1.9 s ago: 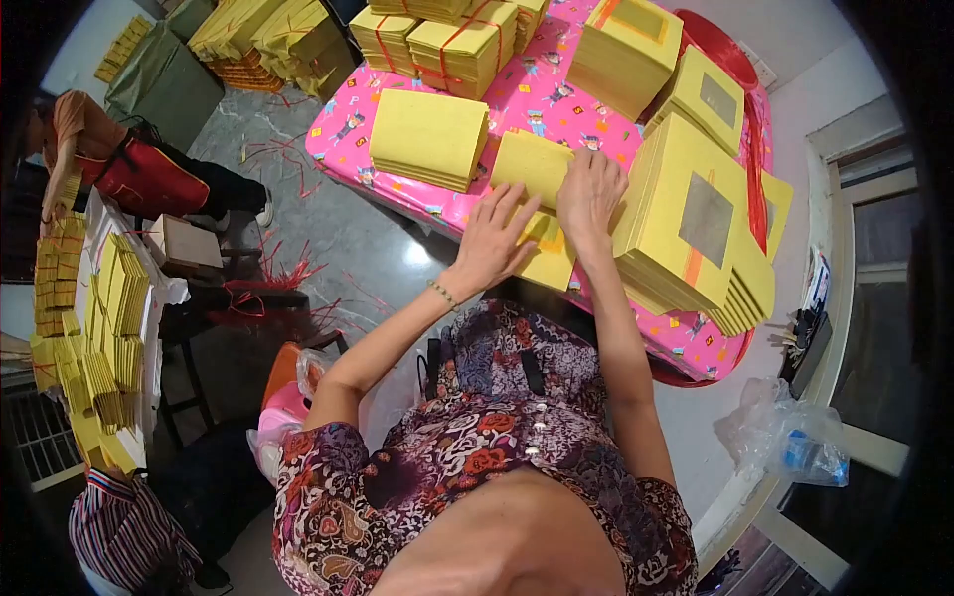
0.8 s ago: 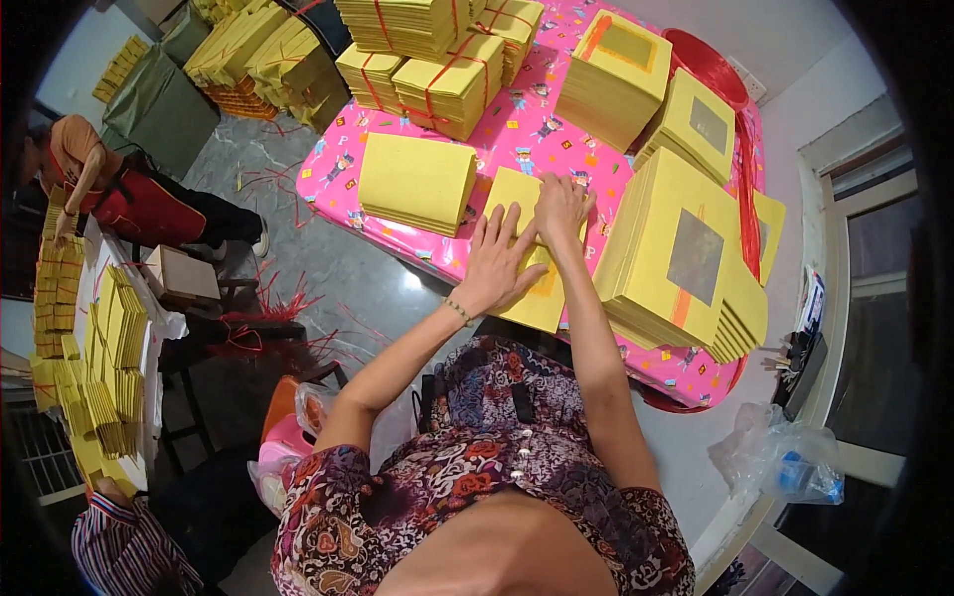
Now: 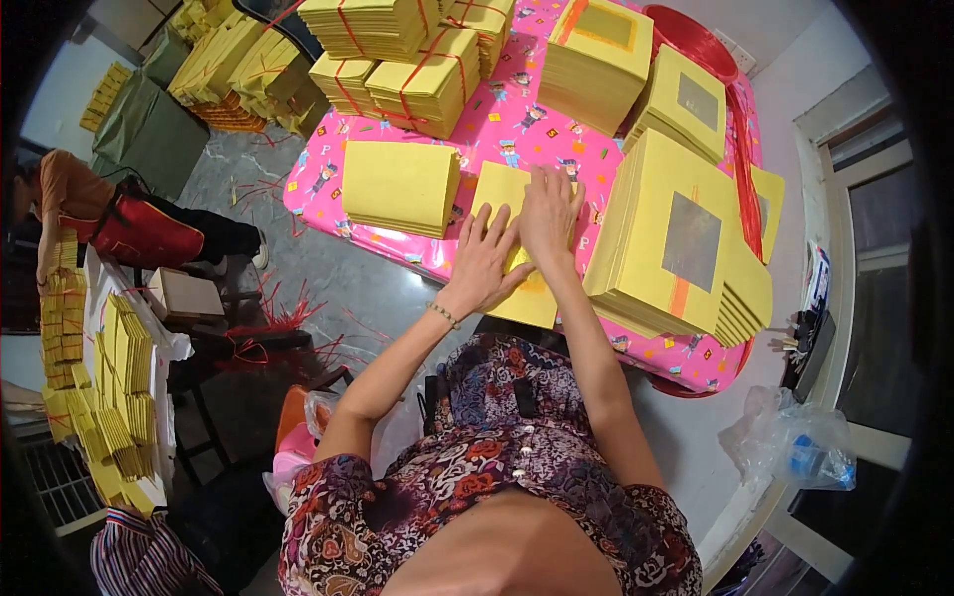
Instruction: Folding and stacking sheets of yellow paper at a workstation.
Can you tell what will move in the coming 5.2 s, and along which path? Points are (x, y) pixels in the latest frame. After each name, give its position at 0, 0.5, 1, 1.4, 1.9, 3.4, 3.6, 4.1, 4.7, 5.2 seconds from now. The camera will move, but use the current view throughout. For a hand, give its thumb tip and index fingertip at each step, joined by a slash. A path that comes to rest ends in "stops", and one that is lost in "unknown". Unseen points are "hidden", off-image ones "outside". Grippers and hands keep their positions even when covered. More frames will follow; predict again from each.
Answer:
yellow paper sheets with gold foil: (522, 197) (524, 201) (524, 204) (523, 203) (522, 200) (485, 171) (442, 167) (401, 180) (408, 183) (410, 179)
left hand: (530, 266)/(516, 218) (516, 259)/(515, 218) (515, 262)/(520, 220) (511, 266)/(512, 221) (502, 266)/(502, 223) (470, 202)/(446, 175) (418, 199)/(394, 175) (370, 189)/(347, 183) (379, 196)/(351, 179) (373, 192)/(374, 181)
right hand: (533, 189)/(538, 169) (523, 262)/(539, 220) (523, 264)/(536, 221) (516, 266)/(529, 221) (513, 263)/(527, 219) (523, 211)/(546, 178) (490, 187)/(512, 151) (435, 182)/(446, 157) (446, 191)/(457, 165) (518, 308)/(522, 283)

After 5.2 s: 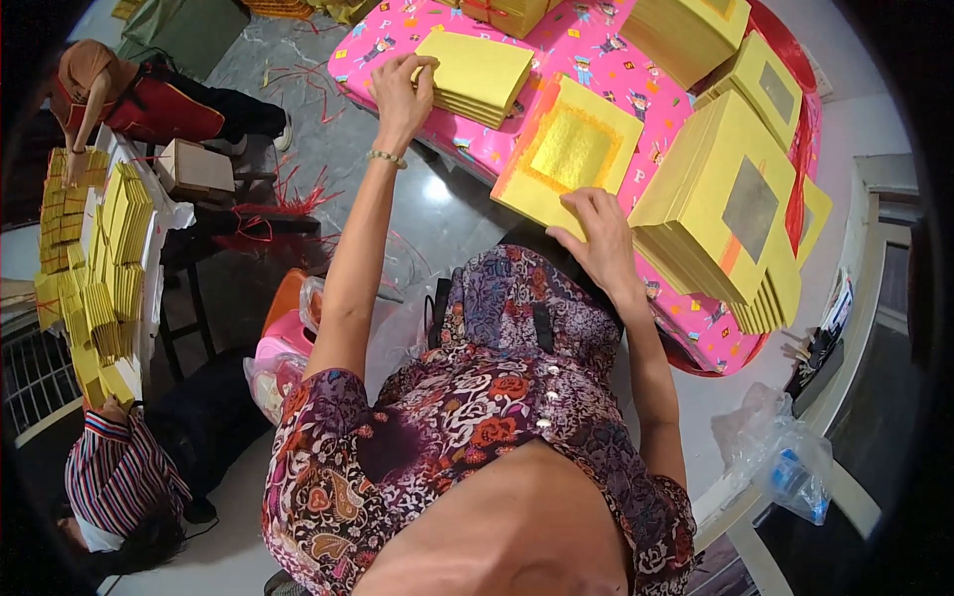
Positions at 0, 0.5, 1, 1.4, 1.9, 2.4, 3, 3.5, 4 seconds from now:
yellow paper sheets with gold foil: (569, 155) (569, 155) (566, 161) (564, 159) (564, 160) (560, 158) (591, 159) (620, 130) (606, 103)
left hand: (429, 73)/(433, 63) (463, 140)/(467, 127) (509, 209)/(500, 174) (516, 205)/(504, 169) (519, 202)/(505, 167) (519, 205)/(504, 166) (523, 185)/(529, 167) (535, 170)/(553, 138) (582, 188)/(588, 139)
right hand: (560, 223)/(570, 199) (564, 228)/(570, 213) (569, 215)/(569, 214) (571, 212)/(573, 213) (573, 210)/(573, 210) (575, 207)/(575, 208) (576, 208)/(579, 201) (600, 159)/(597, 142) (614, 107)/(616, 97)

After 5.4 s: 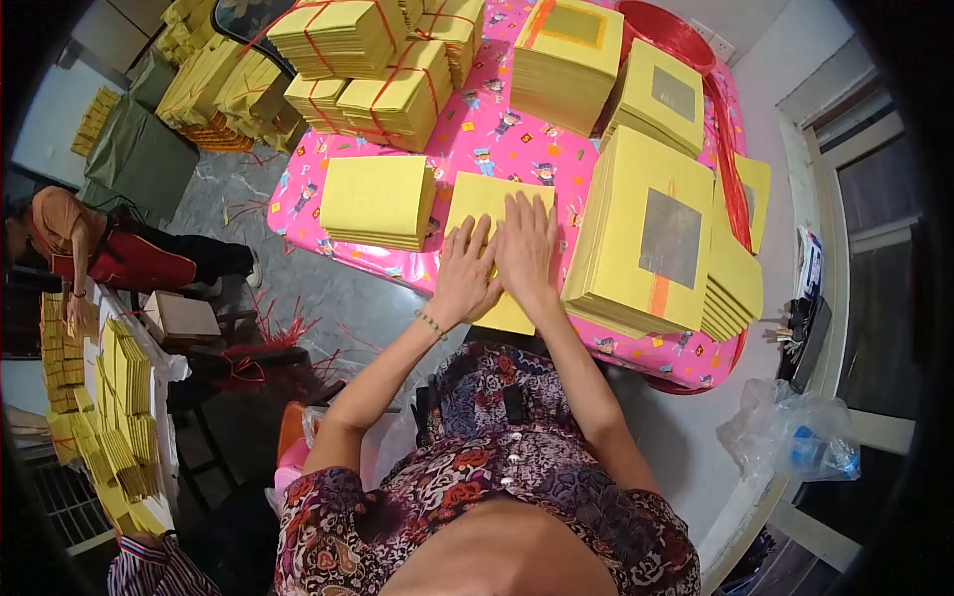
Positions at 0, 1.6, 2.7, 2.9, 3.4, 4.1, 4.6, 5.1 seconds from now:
yellow paper sheets with gold foil: (499, 209) (498, 211) (498, 205) (472, 192) (372, 180) (385, 194) (387, 194) (377, 190)
left hand: (506, 273)/(498, 230) (484, 272)/(483, 228) (488, 219)/(452, 193) (446, 220)/(411, 190) (334, 197)/(319, 192) (360, 208)/(338, 201) (353, 211)/(362, 197) (374, 252)/(374, 237)
right hand: (505, 225)/(513, 198) (492, 278)/(503, 230) (506, 243)/(509, 224) (501, 226)/(518, 192) (407, 184)/(423, 153) (413, 199)/(427, 166) (436, 218)/(445, 194) (490, 319)/(490, 290)

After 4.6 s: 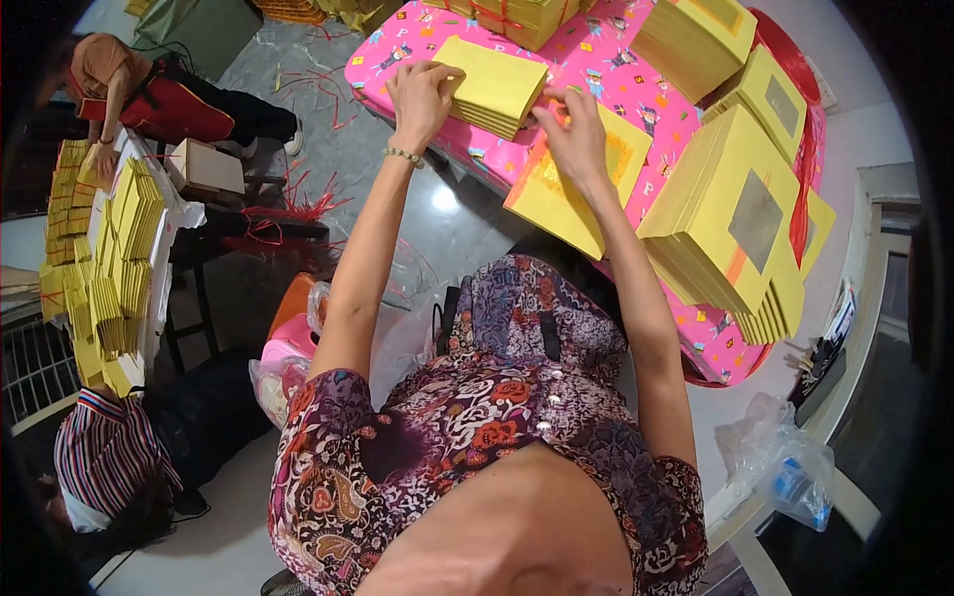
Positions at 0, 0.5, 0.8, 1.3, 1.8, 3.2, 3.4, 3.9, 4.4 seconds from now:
yellow paper sheets with gold foil: (581, 176) (581, 176) (579, 168) (576, 164) (578, 165) (604, 166) (617, 156) (612, 123) (608, 120)
left hand: (445, 84)/(458, 74) (462, 127)/(467, 112) (502, 198)/(508, 186) (523, 206)/(510, 180) (525, 203)/(512, 179) (539, 194)/(536, 185) (554, 186)/(562, 160) (590, 203)/(601, 156) (600, 201)/(598, 154)
right hand: (537, 115)/(552, 97) (557, 234)/(568, 205) (561, 230)/(565, 212) (564, 222)/(563, 213) (564, 221)/(563, 212) (569, 220)/(571, 201) (593, 196)/(594, 179) (627, 121)/(628, 110) (612, 114)/(610, 107)

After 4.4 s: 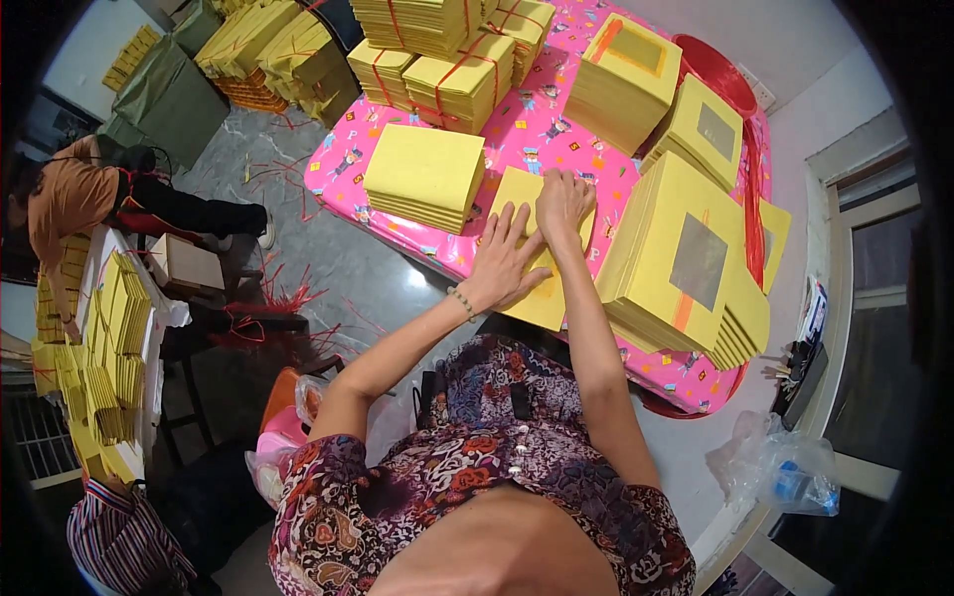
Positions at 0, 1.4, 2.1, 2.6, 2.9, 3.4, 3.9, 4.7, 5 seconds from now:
yellow paper sheets with gold foil: (538, 203) (539, 209) (539, 211) (536, 208) (538, 205) (537, 192) (447, 149) (432, 171) (437, 173)
left hand: (549, 273)/(542, 228) (533, 268)/(541, 229) (514, 267)/(524, 227) (509, 262)/(513, 222) (520, 252)/(508, 219) (535, 210)/(516, 192) (413, 166)/(396, 150) (400, 181)/(385, 180) (399, 181)/(374, 160)
right hand: (551, 185)/(549, 178) (538, 268)/(550, 231) unknown

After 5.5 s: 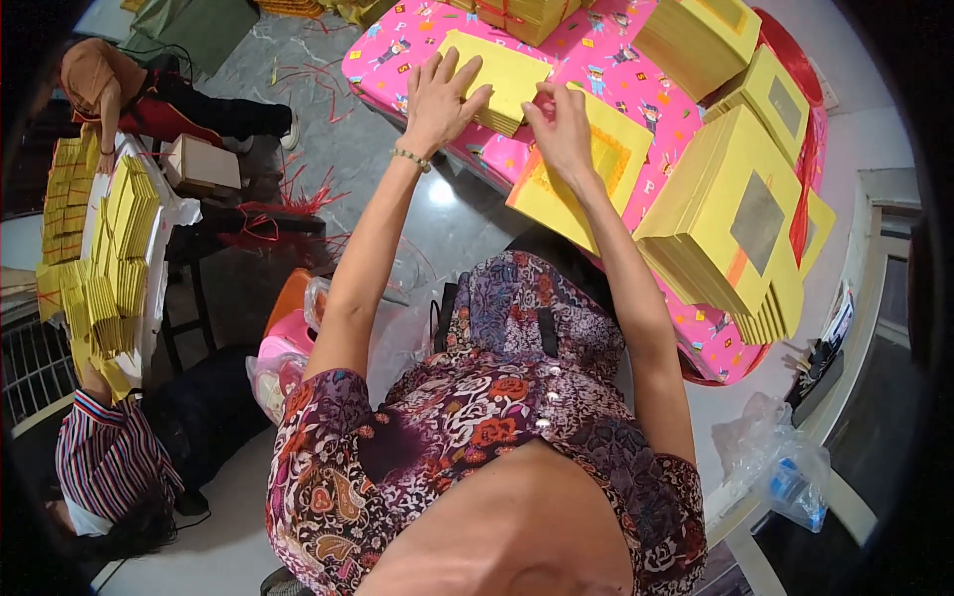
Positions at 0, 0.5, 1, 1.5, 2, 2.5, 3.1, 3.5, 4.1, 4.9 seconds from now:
yellow paper sheets with gold foil: (581, 168) (581, 168) (578, 160) (580, 157) (580, 157) (581, 159) (579, 162) (588, 162) (596, 128) (596, 123)
left hand: (490, 92)/(478, 59) (484, 78)/(475, 49) (498, 196)/(508, 192) (531, 200)/(525, 185) (534, 198)/(525, 183) (533, 201)/(526, 185) (536, 203)/(503, 164) (540, 194)/(537, 180) (569, 199)/(590, 165) (599, 198)/(599, 152)
right hand: (526, 109)/(543, 92) (555, 230)/(565, 201) (558, 225)/(563, 209) (567, 217)/(564, 208) (568, 215)/(565, 209) unknown

